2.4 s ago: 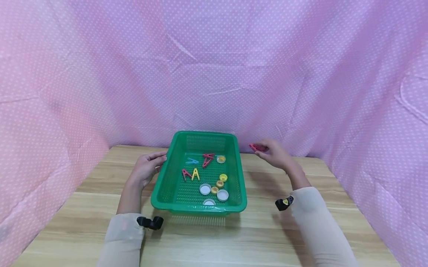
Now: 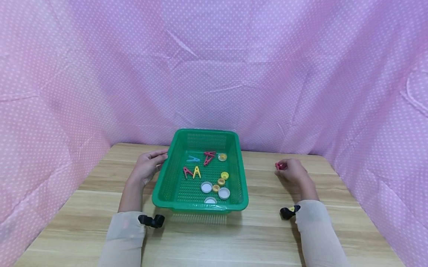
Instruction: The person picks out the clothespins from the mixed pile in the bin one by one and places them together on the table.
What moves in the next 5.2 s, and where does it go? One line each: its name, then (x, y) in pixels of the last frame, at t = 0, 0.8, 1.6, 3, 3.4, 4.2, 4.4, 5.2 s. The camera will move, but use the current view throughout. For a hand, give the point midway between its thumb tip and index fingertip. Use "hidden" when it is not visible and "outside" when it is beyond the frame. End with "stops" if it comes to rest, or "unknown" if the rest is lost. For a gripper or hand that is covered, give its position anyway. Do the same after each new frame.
red clothespin: (208, 160) (208, 160) (208, 160) (208, 160) (208, 160) (201, 164) (196, 166) (196, 166)
right hand: (276, 169) (279, 164) (253, 128) (205, 144) (205, 152) (204, 160) (200, 162) (201, 162)

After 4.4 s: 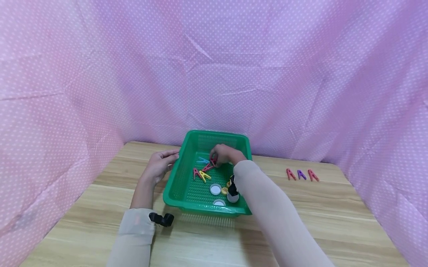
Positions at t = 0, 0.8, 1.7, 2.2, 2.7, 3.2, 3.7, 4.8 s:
red clothespin: (213, 159) (213, 160) (209, 155) (207, 142) (212, 132) (226, 128) (252, 132) (279, 156)
right hand: (210, 164) (210, 164) (207, 157) (206, 144) (210, 134) (223, 129) (249, 134) (278, 158)

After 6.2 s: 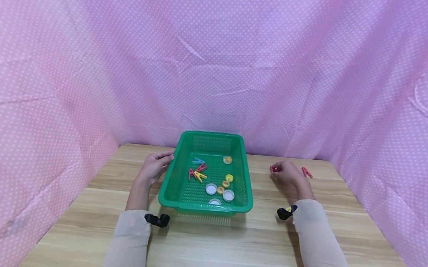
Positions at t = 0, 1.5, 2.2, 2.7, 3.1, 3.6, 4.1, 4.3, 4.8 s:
right hand: (271, 174) (269, 159) (246, 135) (226, 132) (214, 133) (200, 140) (193, 151) (193, 153) (192, 160)

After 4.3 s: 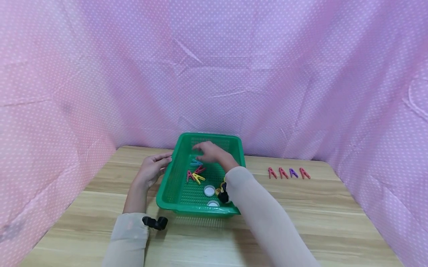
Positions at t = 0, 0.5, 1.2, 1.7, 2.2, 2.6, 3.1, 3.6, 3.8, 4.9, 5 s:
red clothespin: (200, 171) (200, 171) (201, 173) (211, 178) stops
blue clothespin: (197, 163) (197, 163) (198, 165) (208, 172) stops
yellow clothespin: (198, 178) (198, 178) (198, 178) (198, 178) (198, 178) (198, 178) (197, 178) (197, 179) (197, 179) (194, 173) (194, 170)
right hand: (191, 155) (190, 162) (193, 170) (202, 173) (199, 173) (193, 177) (191, 181) (192, 179) (193, 178) (194, 174) (194, 172)

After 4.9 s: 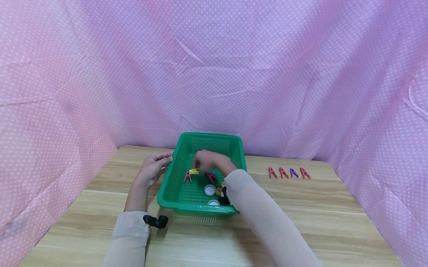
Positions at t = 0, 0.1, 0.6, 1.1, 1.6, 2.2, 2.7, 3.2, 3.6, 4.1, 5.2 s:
yellow clothespin: (195, 171) (194, 169) (194, 154) (203, 146) (222, 141) (248, 147) (272, 161) (291, 176) (303, 183) (311, 188) (314, 189)
right hand: (194, 173) (194, 171) (193, 157) (202, 149) (221, 144) (247, 150) (273, 165) (291, 180) (305, 188) (314, 187) (315, 193)

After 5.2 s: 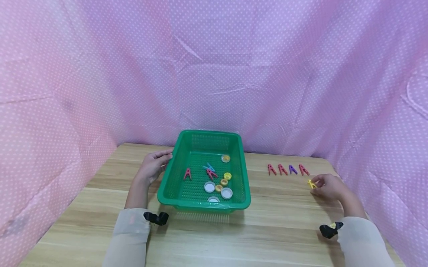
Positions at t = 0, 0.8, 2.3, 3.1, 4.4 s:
right hand: (314, 189) (307, 178) (221, 157) (210, 166) (208, 182)

